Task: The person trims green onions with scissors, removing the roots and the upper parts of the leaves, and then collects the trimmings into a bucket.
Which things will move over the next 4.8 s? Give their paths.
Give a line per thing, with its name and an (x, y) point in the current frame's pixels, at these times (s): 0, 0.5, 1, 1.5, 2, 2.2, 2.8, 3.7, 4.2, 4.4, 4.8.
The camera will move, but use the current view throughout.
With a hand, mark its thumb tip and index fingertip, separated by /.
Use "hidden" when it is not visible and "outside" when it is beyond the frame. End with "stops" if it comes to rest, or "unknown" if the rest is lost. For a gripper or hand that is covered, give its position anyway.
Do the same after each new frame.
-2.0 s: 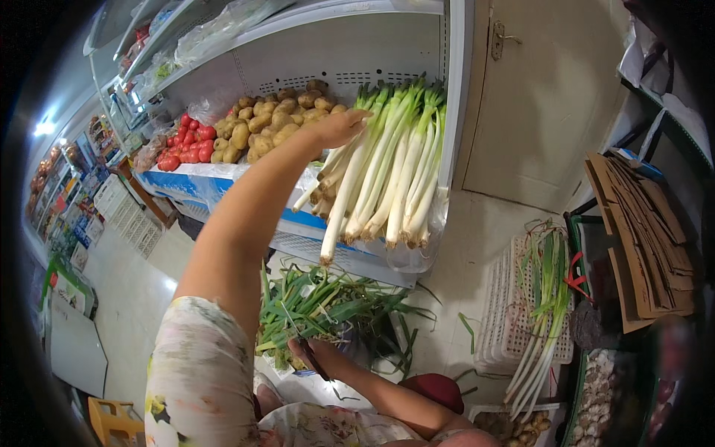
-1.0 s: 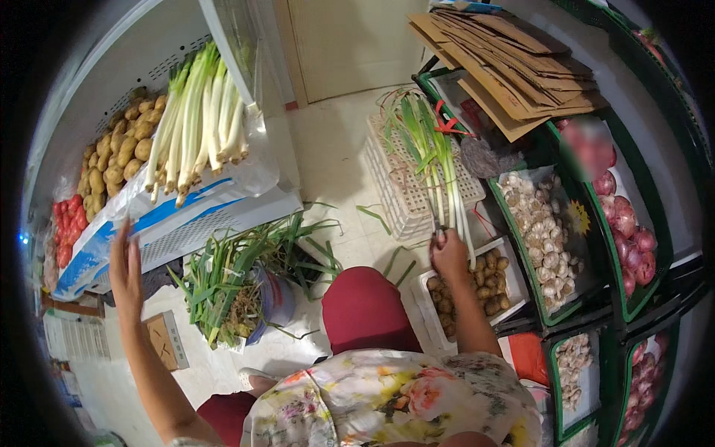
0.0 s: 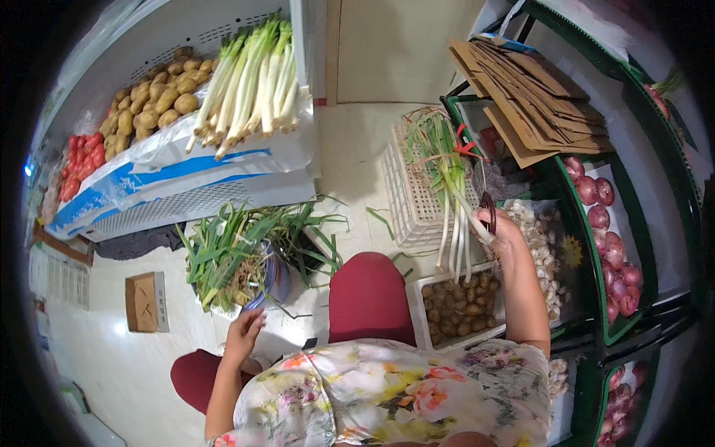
scissors with dark red handles: (487, 208) (303, 305) (250, 336) (240, 290) (233, 283) (234, 283) (238, 285) (227, 288) (234, 285) stops
green onion: (460, 201) (297, 292) (164, 348) (175, 307) (181, 297) (180, 298) (177, 312) (165, 312) (171, 315) stops
left hand: (261, 321)/(262, 311) (323, 254)/(325, 231) (168, 339)/(162, 336) (174, 299)/(175, 298) (174, 292)/(181, 292) (175, 293)/(179, 293) (178, 302)/(177, 303) (166, 316)/(160, 318) (174, 320)/(166, 321) stops
right hand: (476, 212)/(474, 216) (271, 329)/(279, 316) (244, 343)/(248, 346) (231, 286)/(246, 302) (232, 274)/(240, 302) (231, 275)/(241, 303) (236, 300)/(248, 296) (227, 274)/(236, 311) (228, 289)/(244, 303) (233, 300)/(248, 293) (231, 298)/(251, 293)

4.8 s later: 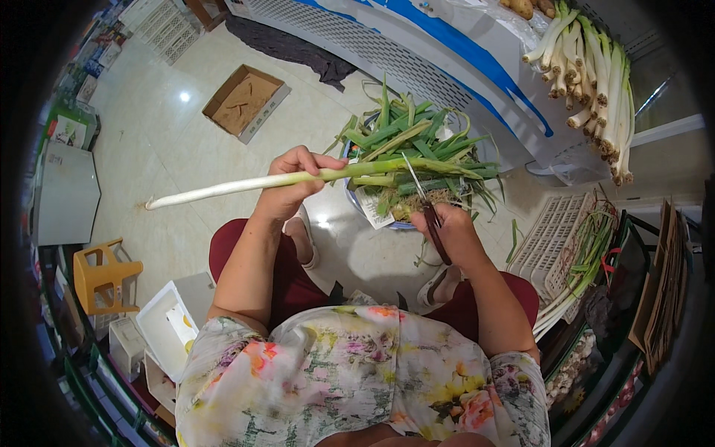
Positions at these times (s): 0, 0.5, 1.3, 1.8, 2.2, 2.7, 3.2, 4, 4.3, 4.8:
scissors with dark red handles: (427, 209) (439, 206) (433, 203) (436, 199) (436, 199) (431, 202) (426, 202) (423, 215) (419, 225) (428, 210)
green onion: (318, 175) (291, 134) (297, 141) (303, 145) (308, 142) (309, 144) (307, 148) (301, 156) (289, 150) (240, 158)
left hand: (323, 180)/(313, 174) (254, 140)/(251, 139) (258, 138)/(257, 142) (258, 149)/(251, 150) (246, 149)/(240, 150) (253, 160)/(241, 157) (257, 166)/(243, 163) (245, 156)/(239, 155) (230, 157)/(224, 159) (193, 157)/(190, 155)
right hand: (412, 217)/(431, 229) (441, 206)/(427, 228) (439, 198)/(418, 221) (420, 208)/(428, 216) (422, 211)/(445, 204) (414, 212)/(426, 206) (429, 200)/(413, 222) (419, 203)/(413, 231) (414, 222)/(404, 234) (431, 200)/(420, 233)

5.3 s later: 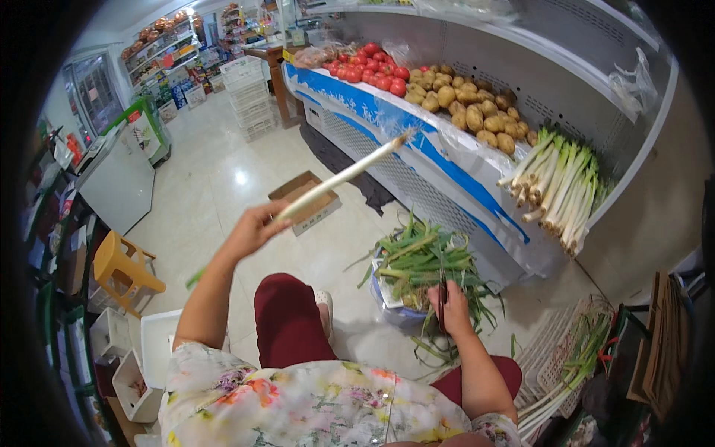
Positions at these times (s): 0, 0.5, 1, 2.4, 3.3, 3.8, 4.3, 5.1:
scissors with dark red handles: (441, 291) (439, 295) (442, 291) (442, 303) (437, 310) (451, 290) (447, 278) (536, 404)
green onion: (297, 206) (331, 314) (331, 326) (324, 312) (322, 303) (324, 287) (317, 299) (545, 216)
left hand: (289, 224)/(291, 212) (332, 325)/(336, 317) (334, 335)/(338, 329) (328, 319)/(333, 304) (320, 310)/(330, 297) (323, 295)/(334, 283) (316, 308)/(327, 296) (560, 197)/(559, 199)
right hand: (429, 289)/(441, 290) (424, 303)/(454, 287) (432, 297)/(458, 289) (430, 309)/(449, 310) (426, 314)/(443, 320) (435, 300)/(460, 294) (445, 286)/(455, 282) (535, 391)/(537, 398)

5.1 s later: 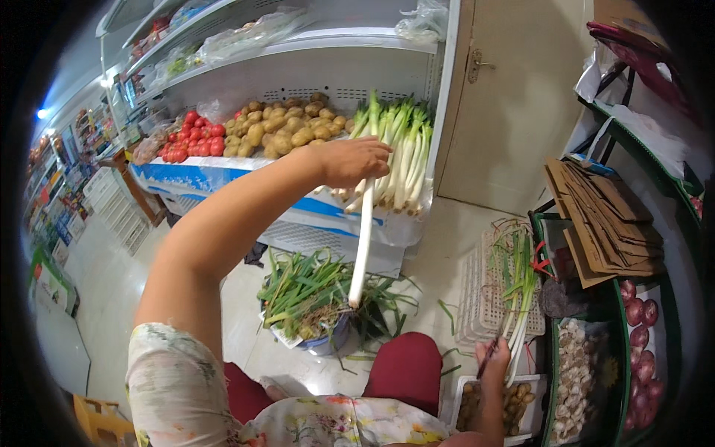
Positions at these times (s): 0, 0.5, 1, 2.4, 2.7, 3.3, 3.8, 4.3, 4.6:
scissors with dark red handles: (489, 352) (519, 363) (512, 337) (260, 383) (295, 341) (305, 320) (306, 320) (303, 321) (306, 316)
green onion: (369, 196) (370, 168) (370, 167) hidden hidden hidden hidden hidden hidden
green onion: hidden hidden (525, 311) (225, 317) (207, 309) (245, 309) (248, 311) (247, 317) (239, 305)
left hand: (371, 171)/(372, 173) (397, 149)/(412, 135) (253, 254)/(264, 236) (233, 308)/(236, 305) (213, 298)/(216, 305) (255, 298)/(254, 308) (255, 300)/(254, 309) (264, 305)/(264, 311) (236, 297)/(240, 301)
right hand: (480, 343)/(487, 346) (514, 363)/(519, 364) (505, 342)/(515, 345) (253, 396)/(263, 394) (286, 337)/(297, 356) (309, 307)/(301, 340) (311, 306)/(299, 340) (295, 312)/(306, 337) (301, 313)/(309, 335)

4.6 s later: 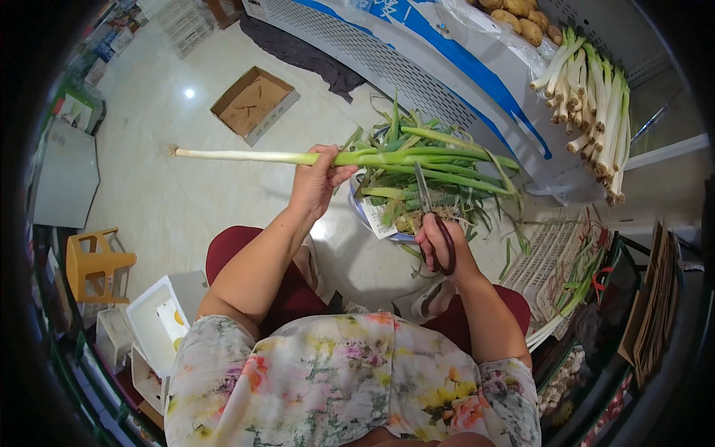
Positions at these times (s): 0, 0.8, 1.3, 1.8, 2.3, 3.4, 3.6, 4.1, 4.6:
scissors with dark red handles: (430, 218) (442, 219) (438, 216) (443, 222) (443, 210) (420, 215) (424, 210) (422, 209) (441, 217)
green onion: (333, 159) (322, 164) (317, 170) (322, 172) (319, 158) (316, 158) (314, 165) (315, 158) (301, 146)
left hand: (334, 147)/(335, 153) (321, 155)/(324, 159) (319, 160)/(320, 164) (317, 158)/(316, 165) (307, 148)/(311, 150) (324, 155)/(332, 146) (328, 162)/(335, 152) (320, 154)/(327, 148) (279, 144)/(288, 137)
right hand: (428, 213)/(419, 241) (456, 204)/(422, 239) (449, 204)/(422, 235) (452, 200)/(424, 243) (439, 205)/(429, 233) (433, 204)/(403, 235) (431, 200)/(407, 229) (408, 209)/(411, 232) (452, 203)/(422, 233)

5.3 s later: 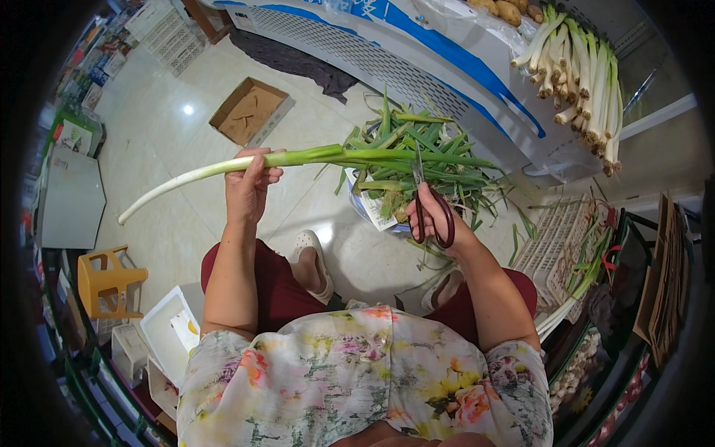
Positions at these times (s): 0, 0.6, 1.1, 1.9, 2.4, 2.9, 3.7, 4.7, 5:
scissors with dark red handles: (425, 196) (415, 208) (441, 192) (469, 219) (447, 226) (448, 227) (439, 229) (432, 217) (434, 226)
green onion: (283, 159) (260, 143) (226, 143) (306, 270) (321, 305) (314, 299) (315, 277) (317, 286) (294, 256)
left hand: (255, 155)/(264, 150) (228, 147)/(237, 142) (219, 138)/(224, 133) (305, 286)/(304, 265) (320, 317)/(331, 303) (320, 309)/(324, 292) (310, 283)/(320, 279) (308, 289)/(325, 290) (289, 277)/(293, 257)
right hand: (424, 184)/(411, 213) (420, 195)/(400, 223) (441, 182)/(430, 210) (454, 230)/(481, 218) (434, 240)/(455, 224) (435, 234)/(456, 231) (427, 234)/(449, 227) (420, 227)/(447, 219) (420, 241)/(429, 238)

